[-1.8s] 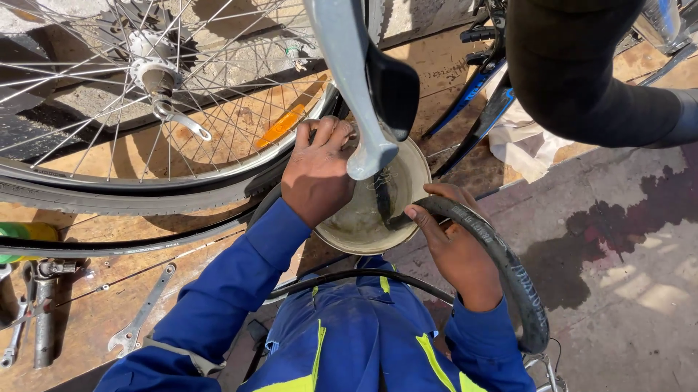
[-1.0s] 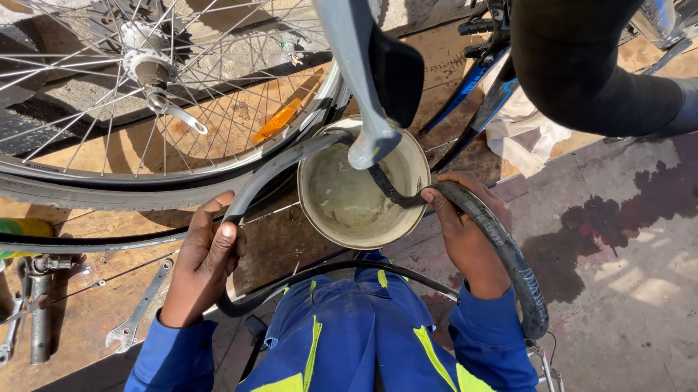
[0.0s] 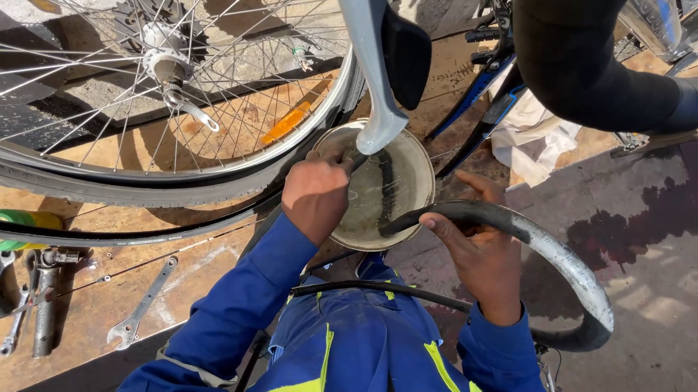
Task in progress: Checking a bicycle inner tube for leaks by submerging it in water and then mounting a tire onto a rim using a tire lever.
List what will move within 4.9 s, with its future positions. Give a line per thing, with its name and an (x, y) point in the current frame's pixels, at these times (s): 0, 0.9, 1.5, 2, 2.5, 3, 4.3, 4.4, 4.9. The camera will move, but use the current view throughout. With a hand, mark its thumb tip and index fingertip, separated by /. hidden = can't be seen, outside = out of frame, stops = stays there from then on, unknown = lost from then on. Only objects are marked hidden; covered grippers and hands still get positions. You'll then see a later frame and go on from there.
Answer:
black bicycle inner tube: (409, 220) (410, 215) (408, 210) (407, 212) (395, 224) (425, 193) (397, 214) (393, 217) (391, 217)
left hand: (335, 179)/(348, 169) (311, 204)/(284, 190) (257, 198)/(260, 170) (313, 168)/(322, 155) (350, 163)/(352, 164) (375, 218)/(383, 200) (363, 152)/(368, 153) (374, 153)/(382, 153) (354, 166)/(362, 116)
right hand: (428, 217)/(457, 176) (453, 203)/(455, 184) (454, 199)/(459, 180) (466, 196)/(472, 176) (414, 206)/(411, 186) (403, 187)/(407, 170) (409, 192)/(423, 168) (412, 178)/(434, 148) (412, 165)/(414, 161)

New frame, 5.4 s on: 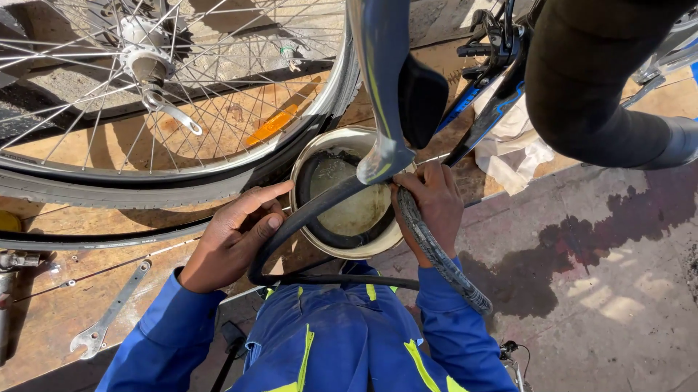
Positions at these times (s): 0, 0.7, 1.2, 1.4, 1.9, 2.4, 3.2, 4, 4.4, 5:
black bicycle inner tube: (338, 194) (365, 180) (355, 190) (352, 173) (377, 154) (371, 162) (356, 151) (393, 142) (384, 147) (361, 189)
left hand: (277, 214)/(289, 182) (332, 186)/(343, 177) (302, 237)/(308, 210) (302, 196)/(315, 171) (338, 162)/(352, 148) (330, 173)/(346, 146) (288, 176)/(305, 148) (356, 140)/(360, 126) (336, 141)/(366, 130) (324, 176)/(335, 166)
right hand: (397, 180)/(398, 187) (392, 182)/(406, 165) (393, 179)/(404, 166) (392, 185)/(398, 170) (407, 179)/(422, 173) (406, 177)/(414, 156) (417, 161)/(422, 154) (415, 173)/(427, 155) (415, 162)/(425, 169) (388, 194)/(390, 179)

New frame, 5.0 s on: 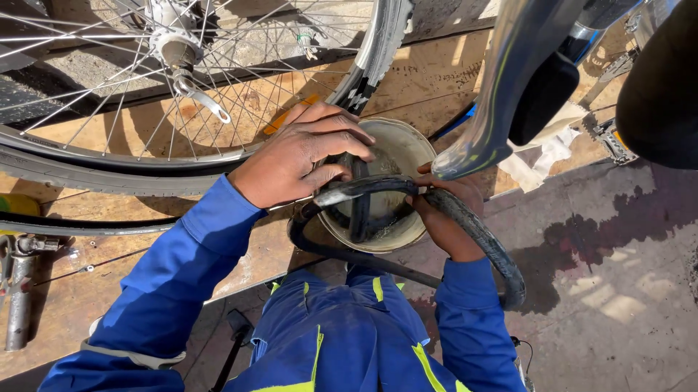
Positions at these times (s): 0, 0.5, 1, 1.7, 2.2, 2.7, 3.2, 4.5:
black bicycle inner tube: (387, 184) (395, 178) (403, 216) (390, 188) (404, 205) (429, 240) (436, 223) (377, 215)
left hand: (355, 171)/(367, 161) (364, 199)/(384, 171) (405, 172)/(418, 164) (356, 157)/(358, 136) (395, 211)/(393, 193) (415, 156)/(422, 145) (427, 160)/(417, 169) (386, 163)/(391, 124)
right hand: (411, 189)/(413, 174) (411, 187)/(415, 174) (443, 176)/(460, 160) (454, 173)/(458, 154) (431, 179)/(437, 160) (442, 192)/(469, 165) (457, 183)/(477, 153) (410, 188)/(417, 176)

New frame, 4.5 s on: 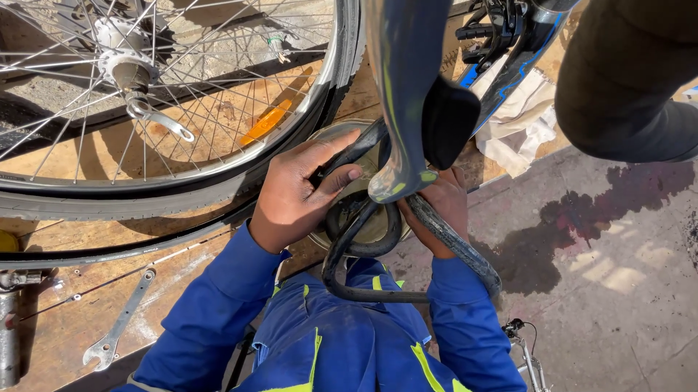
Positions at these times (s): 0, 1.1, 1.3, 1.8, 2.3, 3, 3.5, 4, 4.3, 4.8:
black bicycle inner tube: (358, 222) (446, 195) (434, 200) (354, 318) (407, 261) (600, 271) (544, 267) (519, 227) (529, 220) (537, 216)
left hand: (359, 171)/(359, 131) (436, 250)/(436, 195) (380, 203)/(358, 154) (254, 196)/(268, 173) (243, 318)/(260, 271) (555, 324)/(554, 275) (547, 261)/(543, 285) (532, 233)/(514, 240) (535, 231)/(520, 241) (538, 226)/(522, 236)
right hand: (392, 189)/(397, 177) (455, 209)/(473, 194) (544, 238)/(561, 227) outside/(681, 308) outside (605, 282)/(529, 256) (592, 271)/(513, 226) (555, 251)/(534, 256) (544, 246)/(525, 255) (549, 246)/(534, 249)

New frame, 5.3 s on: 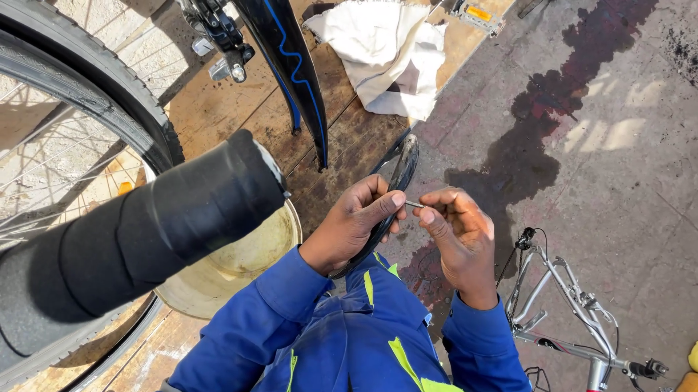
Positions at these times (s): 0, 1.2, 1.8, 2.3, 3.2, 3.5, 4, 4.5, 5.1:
black bicycle inner tube: (400, 180) (427, 117) (410, 132) (395, 186) (369, 186) (364, 187) (366, 180) (351, 185) (359, 188)
white and black rag: (384, 59) (384, 59) (381, 49) (486, 176) (581, 256) (601, 172) (368, 98) stops
left hand: (402, 194)/(398, 210) (421, 134)/(427, 153) (402, 150)/(409, 169) (384, 198)/(380, 214) (344, 220)/(358, 244) (348, 222)/(358, 232) (349, 224)/(356, 243) (342, 204)/(357, 218) (351, 218)/(355, 237)
right hand: (424, 209)/(427, 202) (459, 139)/(440, 139) (405, 62)/(408, 68) (582, 150)/(561, 176) (643, 223)/(644, 229) (661, 88)/(671, 81) (370, 148)/(360, 150) (363, 230)/(367, 223) (370, 231)/(372, 233)

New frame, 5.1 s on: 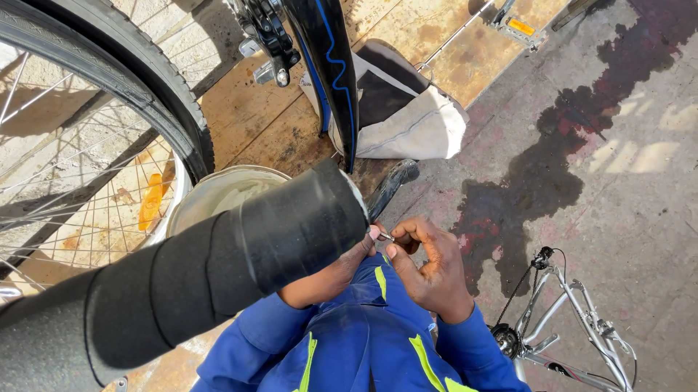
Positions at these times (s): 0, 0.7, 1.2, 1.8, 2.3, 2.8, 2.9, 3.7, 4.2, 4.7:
black bicycle inner tube: (384, 196) (387, 193) (381, 200) (382, 200) (384, 187) (420, 150) (426, 143) (451, 123) (473, 102) (528, 41)
left hand: (372, 225)/(375, 245) (379, 226)/(376, 251) (370, 228)/(373, 241) (372, 232)/(373, 218) (381, 205)/(386, 206) (422, 166)/(425, 167) (428, 159)/(432, 161) (458, 134)/(457, 137) (482, 108)/(477, 114) (549, 39)/(543, 46)
right hand: (393, 242)/(395, 244) (400, 242)/(405, 245) (395, 241)/(394, 242) (394, 243)/(390, 241) (403, 222)/(399, 220) (443, 181)/(436, 183) (449, 173)/(441, 176) (482, 143)/(476, 152) (504, 118)/(498, 122) (557, 61)/(547, 56)

